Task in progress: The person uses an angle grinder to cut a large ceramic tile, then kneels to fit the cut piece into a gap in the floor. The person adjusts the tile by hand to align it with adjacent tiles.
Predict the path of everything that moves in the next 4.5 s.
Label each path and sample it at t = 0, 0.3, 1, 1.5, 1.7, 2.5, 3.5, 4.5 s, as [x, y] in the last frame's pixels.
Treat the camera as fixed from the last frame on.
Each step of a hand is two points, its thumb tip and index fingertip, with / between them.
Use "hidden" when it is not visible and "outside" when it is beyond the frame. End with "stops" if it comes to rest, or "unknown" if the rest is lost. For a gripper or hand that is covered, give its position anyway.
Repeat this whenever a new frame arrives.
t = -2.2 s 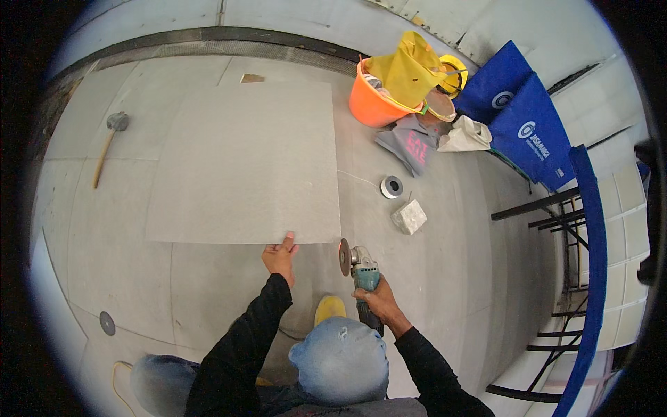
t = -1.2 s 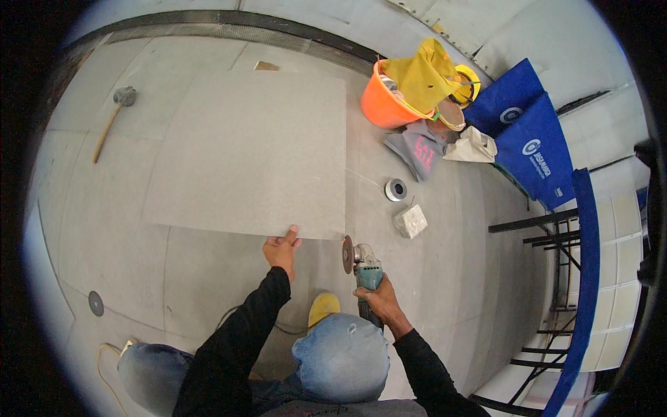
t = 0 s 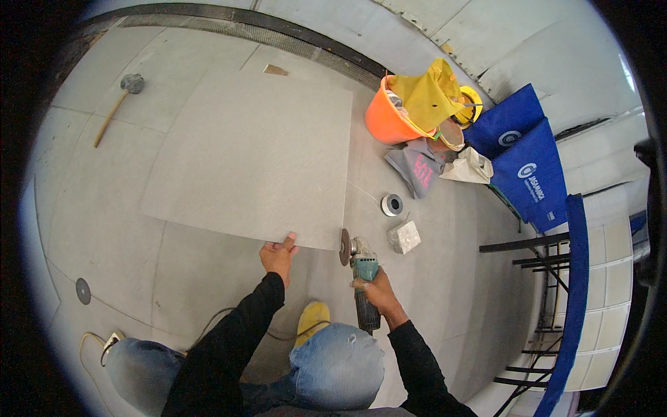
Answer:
teal corded angle grinder: [365, 269] [367, 277] [366, 265] [367, 278] [364, 282] [367, 246] [368, 212] [361, 285]
right hand: [353, 283]/[363, 271] [356, 291]/[367, 279] [355, 280]/[366, 267] [356, 293]/[364, 281] [353, 298]/[362, 287] [357, 260]/[366, 250] [359, 225]/[362, 221] [349, 301]/[353, 290]

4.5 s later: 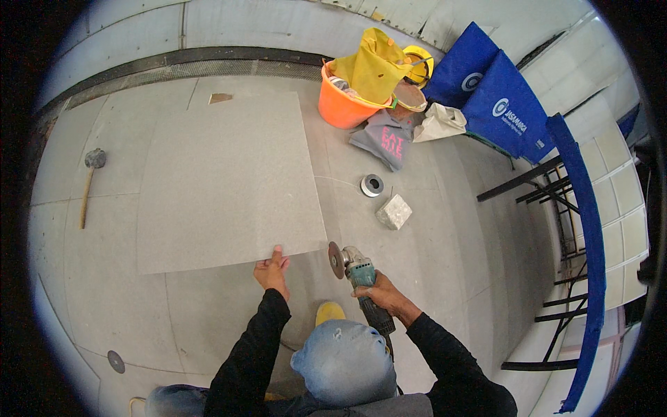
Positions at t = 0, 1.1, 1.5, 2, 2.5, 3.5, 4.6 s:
teal corded angle grinder: [362, 274] [361, 271] [360, 254] [353, 224] [347, 200] [340, 168] [347, 191]
right hand: [354, 294]/[356, 281] [351, 288]/[360, 278] [352, 272]/[357, 267] [347, 243]/[351, 232] [343, 215]/[346, 211] [336, 184]/[339, 182] [342, 208]/[344, 200]

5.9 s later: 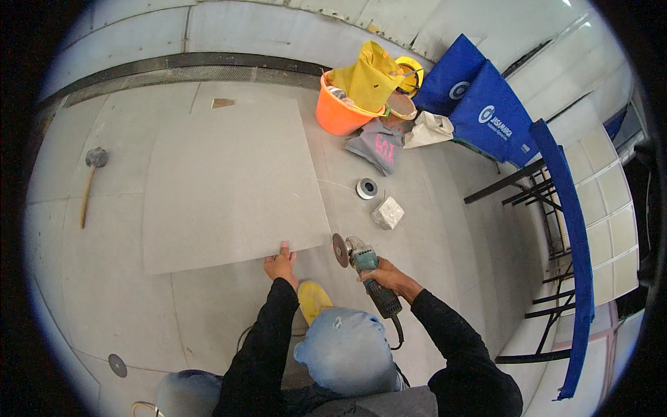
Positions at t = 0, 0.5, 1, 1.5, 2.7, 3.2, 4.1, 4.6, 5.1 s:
teal corded angle grinder: [365, 262] [362, 250] [353, 215] [343, 185] [330, 144] [327, 135] [319, 116] stops
left hand: [284, 245]/[278, 244] [283, 247]/[278, 247] [282, 249]/[280, 254] [284, 249]/[285, 257] [289, 256]/[285, 267] [290, 259]/[281, 273] [292, 261]/[284, 278] [288, 260]/[290, 275] [287, 259]/[286, 273]
right hand: [360, 279]/[361, 271] [359, 267]/[358, 255] [350, 231]/[349, 221] [342, 199]/[341, 194] [328, 156]/[329, 153] [325, 147]/[326, 144] [317, 127]/[321, 129] [314, 121]/[319, 122] [314, 122]/[319, 123]

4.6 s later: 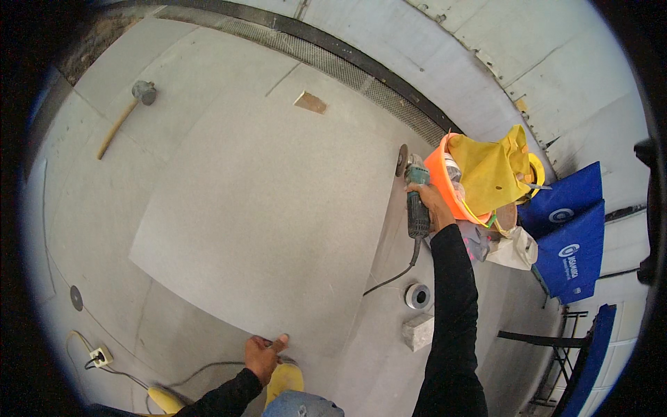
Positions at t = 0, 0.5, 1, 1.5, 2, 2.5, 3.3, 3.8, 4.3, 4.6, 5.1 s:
teal corded angle grinder: [417, 176] [416, 177] [415, 190] [403, 246] [378, 328] [388, 305] [408, 224] [414, 185] [415, 175] [415, 175] [411, 199]
large grey ceramic tile: [273, 220] [273, 218] [274, 218] [273, 210] [277, 211] [275, 216] [273, 215] [274, 211] [274, 211] [273, 211] [277, 207]
left hand: [285, 336]/[278, 348] [284, 334]/[275, 346] [283, 332]/[271, 342] [279, 330]/[269, 335] [281, 327]/[269, 327] [284, 329]/[273, 332] [282, 335]/[271, 346] [281, 336]/[270, 345] [279, 337]/[274, 342] [280, 338]/[275, 348] [281, 332]/[274, 342]
right hand: [408, 188]/[412, 192] [407, 188]/[412, 191] [405, 202]/[409, 201] [390, 260]/[396, 251] [365, 342]/[382, 323] [374, 319]/[389, 301] [397, 238]/[402, 229] [406, 196]/[409, 193] [405, 186]/[409, 188] [404, 186]/[410, 187] [400, 212]/[407, 207]

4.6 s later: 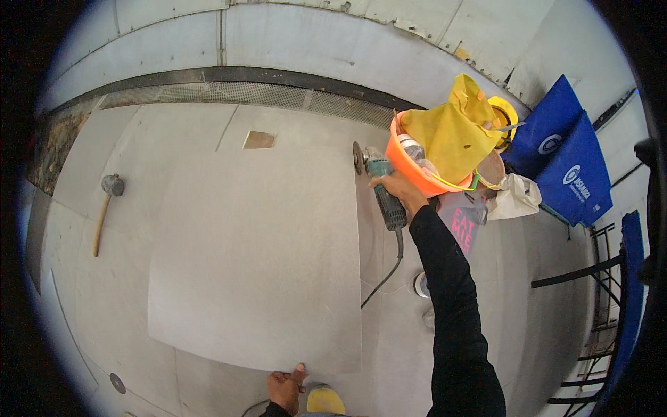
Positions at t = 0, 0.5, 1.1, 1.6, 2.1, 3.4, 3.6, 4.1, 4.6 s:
teal corded angle grinder: [379, 169] [383, 194] [394, 298] [396, 378] [397, 394] [401, 318] [402, 301] [398, 260] [391, 229]
left hand: [303, 368]/[303, 377] [301, 361]/[299, 372] [300, 355]/[295, 360] [302, 353]/[298, 358] [304, 353]/[299, 356] [311, 358]/[307, 362] [313, 360]/[308, 364] [314, 361]/[306, 369] [313, 360]/[306, 376]
right hand: [372, 184]/[380, 182] [377, 211]/[383, 202] [387, 319]/[398, 296] [387, 398]/[403, 371] [384, 412]/[399, 387] [391, 337]/[399, 315] [391, 321]/[399, 301] [390, 279]/[394, 263] [385, 247]/[387, 236]

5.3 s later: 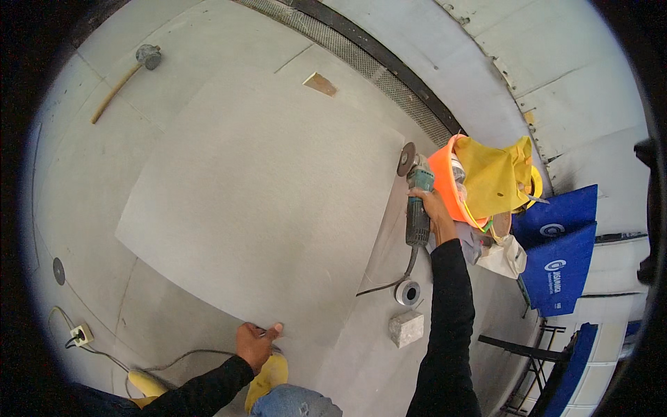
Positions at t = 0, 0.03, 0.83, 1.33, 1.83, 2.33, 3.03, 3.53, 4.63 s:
teal corded angle grinder: [421, 181] [421, 180] [421, 167] [419, 178] [413, 232] [388, 302] [360, 365] [389, 286] [418, 181]
left hand: [280, 325]/[263, 334] [280, 325]/[264, 335] [277, 325]/[269, 340] [281, 325]/[263, 335] [281, 319]/[266, 326] [281, 318]/[272, 320] [279, 317]/[269, 322] [281, 321]/[270, 330] [275, 323]/[267, 339]
right hand: [411, 193]/[415, 192] [412, 190]/[415, 191] [413, 177]/[415, 183] [411, 191]/[412, 193] [400, 246]/[404, 236] [372, 317]/[385, 298] [344, 380]/[361, 356] [375, 301]/[386, 282] [408, 191]/[411, 189]

